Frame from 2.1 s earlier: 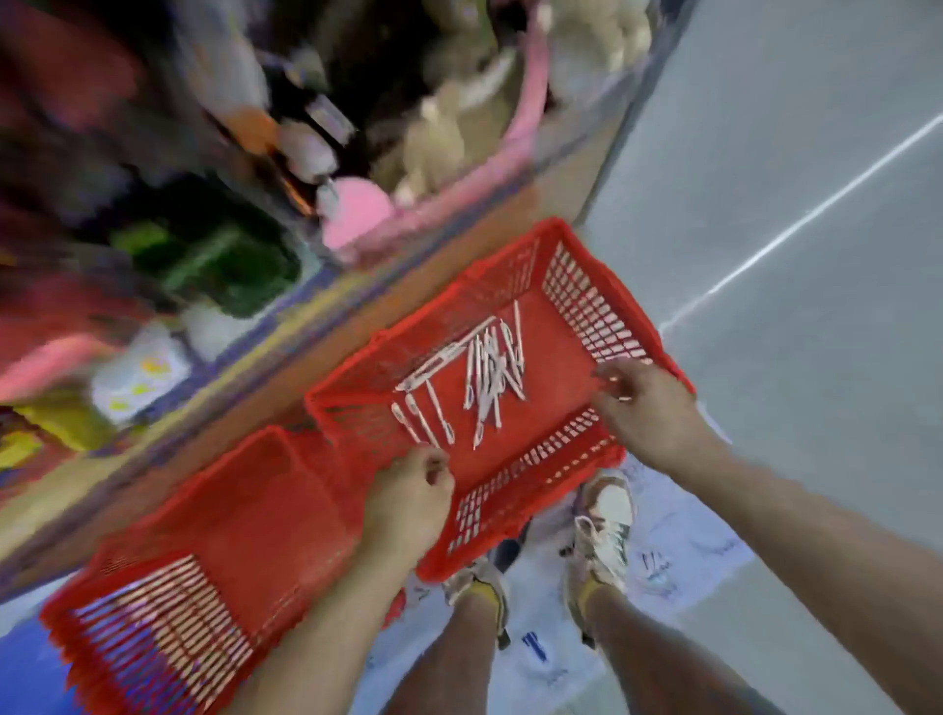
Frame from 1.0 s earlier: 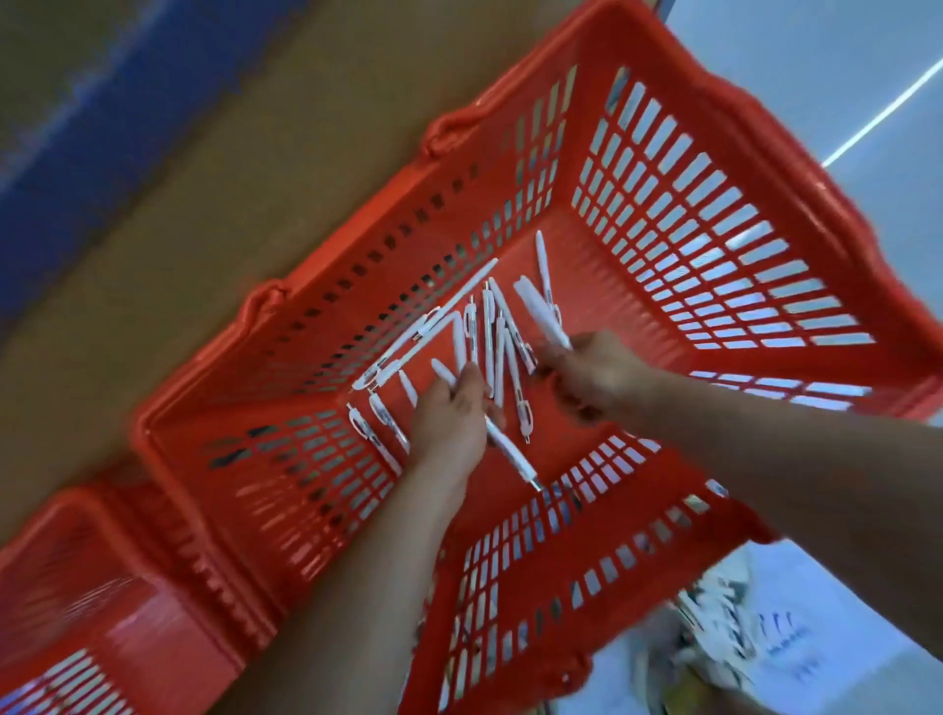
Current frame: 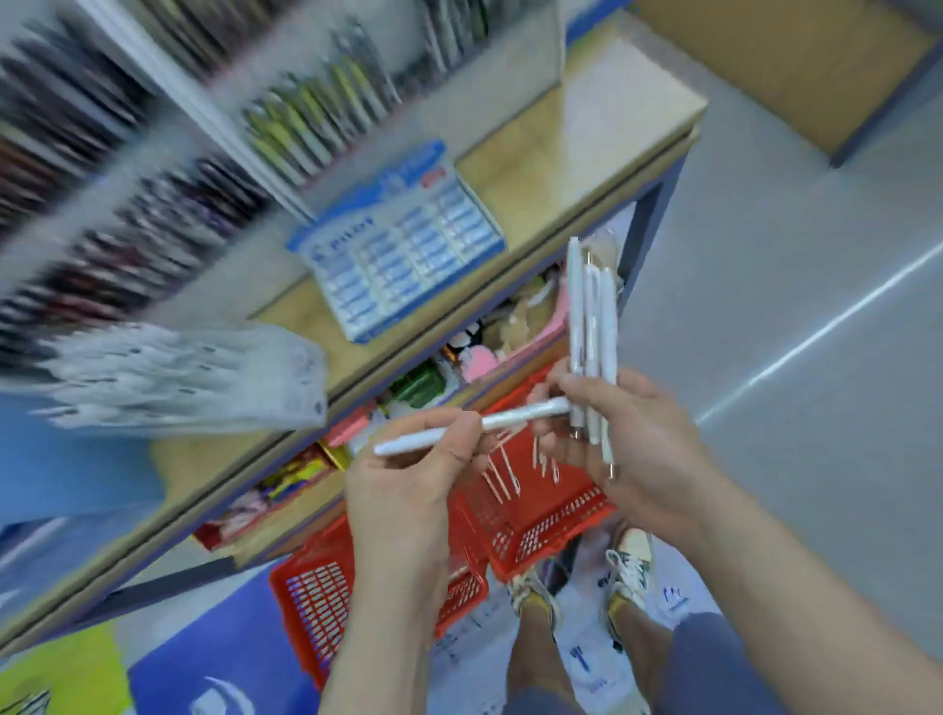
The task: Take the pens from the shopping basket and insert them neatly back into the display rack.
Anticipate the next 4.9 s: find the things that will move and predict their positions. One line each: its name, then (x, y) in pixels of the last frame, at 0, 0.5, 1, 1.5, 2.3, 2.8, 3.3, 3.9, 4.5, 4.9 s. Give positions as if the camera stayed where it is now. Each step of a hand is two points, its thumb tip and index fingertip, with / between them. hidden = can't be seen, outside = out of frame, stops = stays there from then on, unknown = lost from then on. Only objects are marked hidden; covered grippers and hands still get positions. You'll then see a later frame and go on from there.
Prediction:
white pen: (471, 426) (143, 465) outside outside outside (56, 401) hidden hidden hidden hidden
bunch of white pens: (592, 351) (292, 299) (106, 329) (177, 341) (287, 340) (286, 345) (296, 348) (251, 341) (291, 248) (281, 303)
white pen: hidden hidden hidden hidden hidden hidden hidden (178, 338) (119, 366) outside
left hand: (477, 422)/(475, 420) (165, 486)/(123, 488) outside outside outside (59, 391)/(59, 394) (84, 380)/(102, 400) (138, 399)/(147, 397) (13, 410)/(18, 389) outside
right hand: (550, 380)/(541, 384) (165, 400)/(212, 413) outside/(5, 447) (66, 438)/(104, 458) (262, 403)/(272, 407) (258, 403)/(270, 409) (254, 396)/(268, 405) (177, 355)/(152, 372) (217, 291)/(199, 306) (233, 340)/(215, 353)

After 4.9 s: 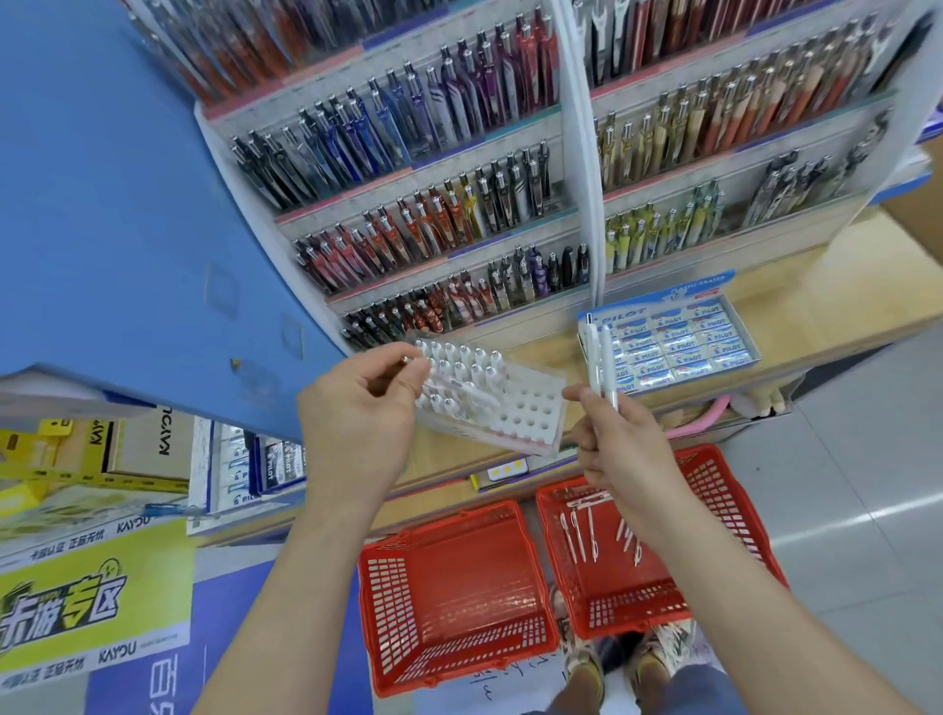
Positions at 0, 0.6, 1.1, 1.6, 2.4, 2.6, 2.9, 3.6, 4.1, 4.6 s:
bunch of white pens: (603, 369) (588, 380) (580, 389) (580, 390) (599, 378) (611, 400) (589, 395) (583, 413) (581, 404) (556, 388)
white pen: (457, 383) (464, 393) (465, 395) (462, 407) hidden hidden hidden hidden hidden hidden
white pen: hidden (569, 371) (552, 382) (548, 382) (529, 406) (474, 380) (472, 377) (480, 384) (485, 376) hidden
left hand: (422, 360)/(431, 355) (462, 382)/(462, 385) (465, 388)/(466, 389) (472, 400)/(468, 396) (476, 365)/(474, 354) (438, 353)/(445, 350) (471, 367)/(472, 373) (483, 381)/(482, 378) (494, 375)/(488, 362) (484, 394)/(501, 384)
right hand: (582, 391)/(561, 395) (577, 401)/(558, 396) (561, 408)/(556, 400) (555, 410)/(555, 399) (584, 382)/(558, 423) (609, 395)/(577, 409) (591, 408)/(565, 403) (581, 418)/(571, 405) (577, 392)/(569, 393) (609, 379)/(608, 368)

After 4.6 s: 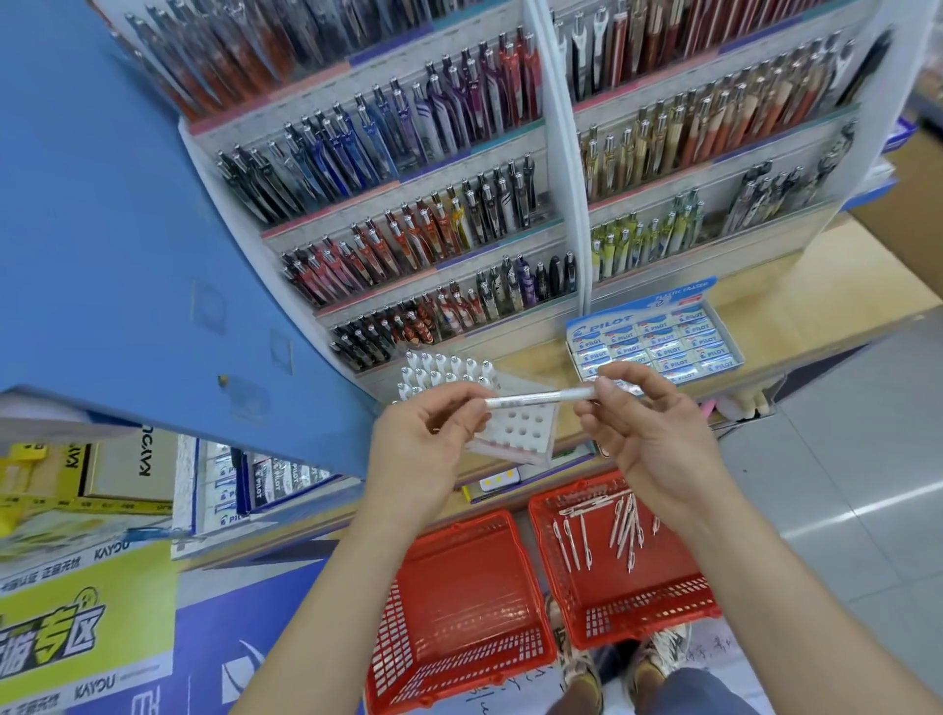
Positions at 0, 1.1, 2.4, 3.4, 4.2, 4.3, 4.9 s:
bunch of white pens: (548, 397) (466, 410) hidden hidden hidden hidden hidden
white pen: hidden hidden hidden (586, 550) (656, 531) (673, 529) (831, 521)
bunch of white pens: hidden hidden hidden (640, 511) (679, 529) (695, 528) (905, 510)
left hand: (477, 404)/(494, 394) (480, 406)/(465, 409) (572, 527)/(584, 521) (596, 519)/(596, 509) (658, 514)/(661, 518) (675, 514)/(677, 516) (788, 531)/(788, 591)
right hand: (600, 386)/(599, 375) (537, 432)/(549, 422) (757, 547)/(751, 539) (643, 526)/(648, 515) (667, 537)/(670, 557) (682, 536)/(675, 552) (851, 493)/(847, 524)

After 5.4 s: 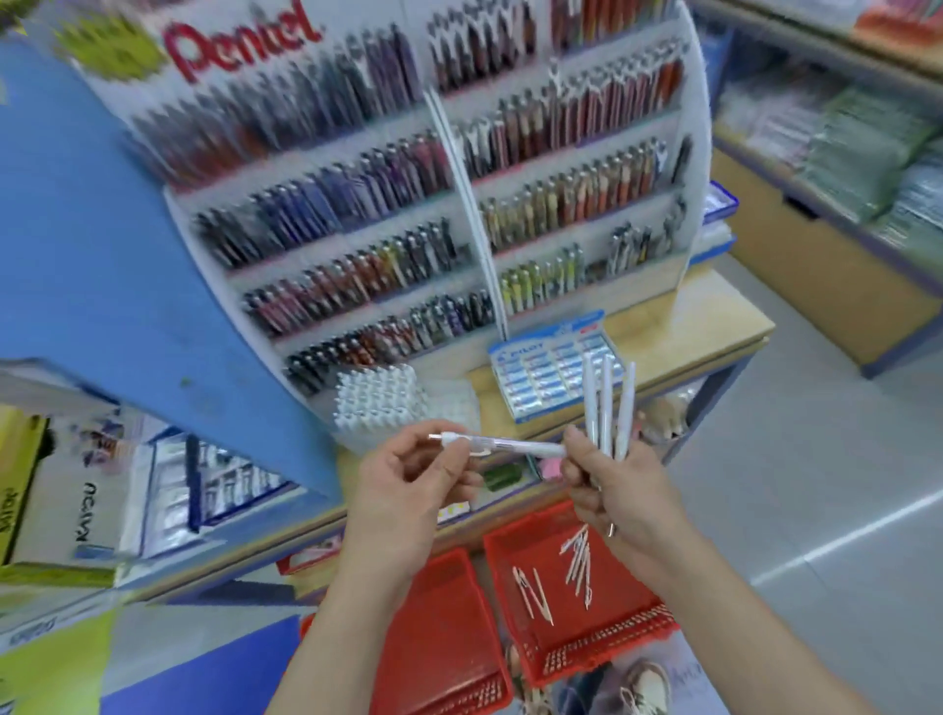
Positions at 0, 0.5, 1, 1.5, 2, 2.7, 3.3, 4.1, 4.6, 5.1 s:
white pen: (504, 445) (387, 364) (410, 371) (416, 373) hidden hidden hidden hidden hidden hidden
bunch of white pens: (609, 413) (514, 390) (503, 379) (485, 380) (500, 367) (505, 353) (509, 369) (512, 375) (511, 376) (531, 356)
white pen: hidden hidden hidden hidden (487, 370) (432, 386) (404, 381) (415, 380) hidden hidden
white pen: hidden hidden hidden hidden hidden hidden hidden (503, 372) (494, 381) (446, 372)
left hand: (461, 444)/(466, 437) (361, 345)/(366, 340) (412, 355)/(413, 358) (430, 357)/(424, 359) (463, 387)/(460, 390) (389, 385)/(392, 372) (392, 366)/(392, 362) (421, 368)/(421, 372) (455, 372)/(458, 379) (415, 369)/(418, 360)
right hand: (562, 431)/(571, 452) (492, 414)/(502, 434) (487, 406)/(490, 418) (464, 406)/(470, 415) (483, 363)/(464, 368) (475, 362)/(463, 370) (492, 385)/(479, 385) (498, 379)/(481, 382) (493, 362)/(487, 368) (497, 354)/(493, 368)

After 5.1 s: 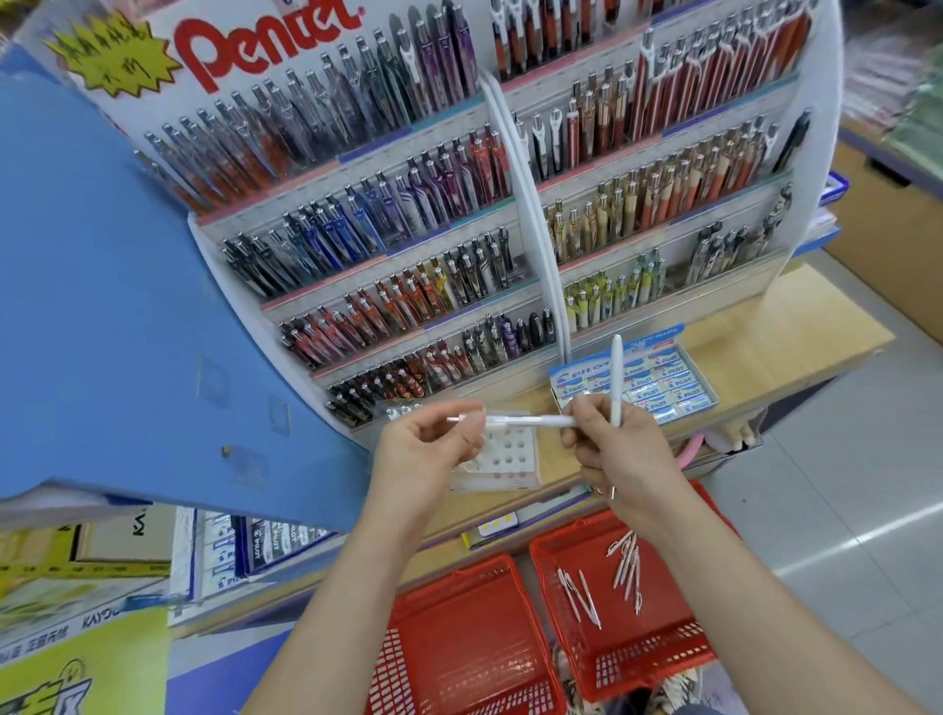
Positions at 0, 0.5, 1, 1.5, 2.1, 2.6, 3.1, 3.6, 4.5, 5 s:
bunch of white pens: (616, 401) (592, 438) (590, 440) (577, 430) (482, 399) (488, 426) (488, 419) (481, 411) hidden hidden
white pen: (516, 422) (485, 403) (487, 404) hidden hidden hidden hidden hidden hidden hidden
left hand: (482, 422)/(484, 411) (467, 379)/(473, 380) (495, 394)/(491, 389) (502, 395)/(487, 371) (437, 399)/(445, 390) (478, 412)/(475, 413) (496, 401)/(487, 404) (495, 404)/(487, 404) (610, 612)/(601, 606) (596, 594)/(585, 572)
right hand: (574, 397)/(570, 413) (582, 422)/(566, 419) (581, 425)/(561, 423) (584, 409)/(575, 415) (551, 438)/(557, 430) (529, 452)/(535, 451) (529, 456)/(527, 466) (575, 463)/(568, 464) (669, 592)/(670, 592) (624, 584)/(636, 582)

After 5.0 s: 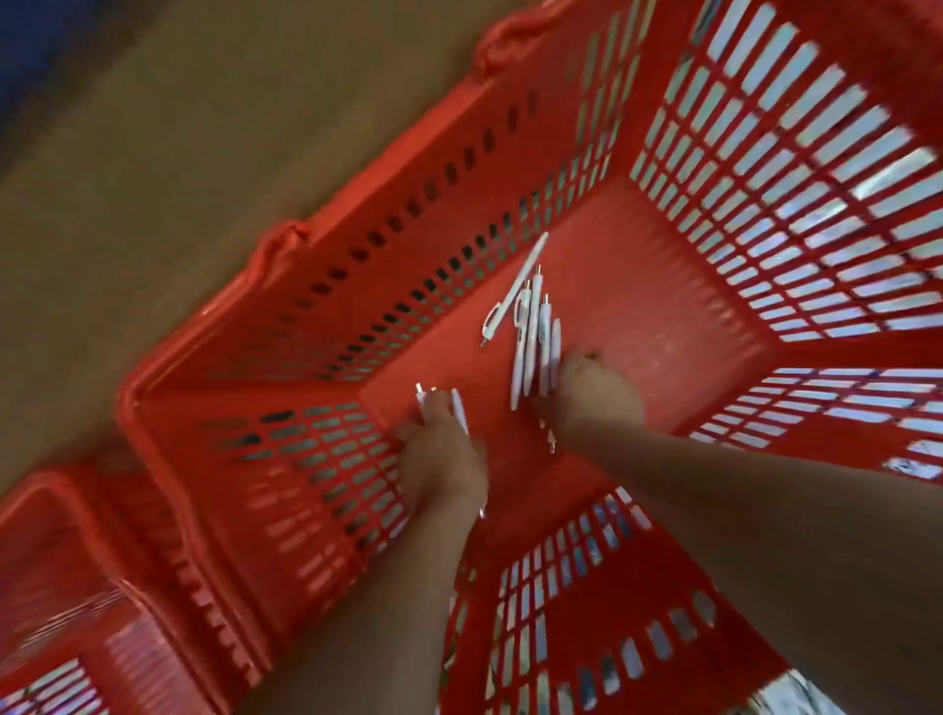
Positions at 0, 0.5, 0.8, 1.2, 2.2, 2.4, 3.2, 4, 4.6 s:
white pen: (463, 427) (498, 416) (484, 431) (538, 427) hidden hidden hidden hidden hidden
bunch of white pens: (538, 346) (506, 320) (493, 328) (674, 289) hidden hidden hidden hidden hidden
left hand: (474, 438)/(441, 399) (495, 382)/(483, 383) (469, 377)/(484, 415) (497, 359)/(521, 372) unknown
right hand: (536, 393)/(563, 376) (510, 373)/(541, 349) (538, 384)/(535, 366) (551, 355)/(561, 372) unknown

